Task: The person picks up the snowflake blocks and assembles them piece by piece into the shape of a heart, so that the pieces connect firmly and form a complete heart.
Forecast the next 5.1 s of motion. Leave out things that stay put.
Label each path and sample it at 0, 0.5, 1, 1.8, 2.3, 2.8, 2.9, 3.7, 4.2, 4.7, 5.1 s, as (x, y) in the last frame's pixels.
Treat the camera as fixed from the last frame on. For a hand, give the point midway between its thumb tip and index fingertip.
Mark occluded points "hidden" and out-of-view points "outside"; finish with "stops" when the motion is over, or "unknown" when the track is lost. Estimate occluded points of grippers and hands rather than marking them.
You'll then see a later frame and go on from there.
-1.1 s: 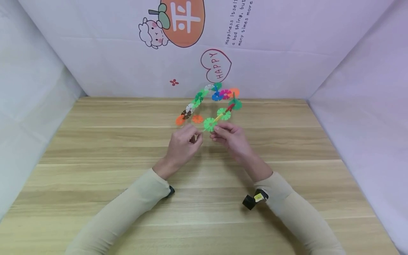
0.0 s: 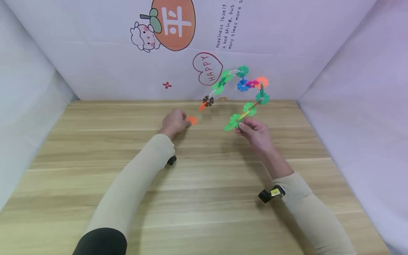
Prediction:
multicolored snowflake block chain: (243, 86) (241, 85) (235, 85) (231, 84) (228, 85) (232, 88) (232, 88) (219, 80) (220, 79) (202, 77) (199, 80)
orange snowflake block: (193, 120) (189, 124) (192, 127) (202, 131) (202, 130) (203, 129) (202, 129) (202, 127) (209, 127) (216, 130) (209, 129)
left hand: (192, 122) (191, 124) (194, 128) (204, 133) (205, 133) (205, 132) (205, 132) (204, 130) (189, 121) (185, 118) (191, 122)
right hand: (243, 124) (241, 123) (233, 122) (226, 122) (225, 123) (225, 123) (224, 123) (212, 128) (218, 128) (223, 130) (218, 130)

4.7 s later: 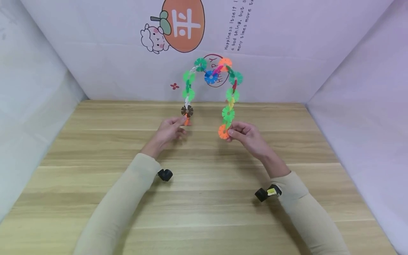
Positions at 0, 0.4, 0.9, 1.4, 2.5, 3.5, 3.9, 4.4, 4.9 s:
multicolored snowflake block chain: (210, 78) (208, 81) (209, 76) (208, 76) (204, 72) (202, 73) (199, 77) (202, 87) (204, 93)
orange snowflake block: (224, 132) (218, 130) (209, 130) (206, 128) (206, 124) (206, 124) (203, 127) (200, 136) (203, 140)
left hand: (193, 119) (199, 123) (204, 119) (205, 116) (204, 114) (200, 113) (193, 116) (190, 123) (184, 114)
right hand: (231, 132) (226, 132) (217, 132) (214, 130) (215, 125) (214, 124) (211, 129) (228, 108) (228, 112)

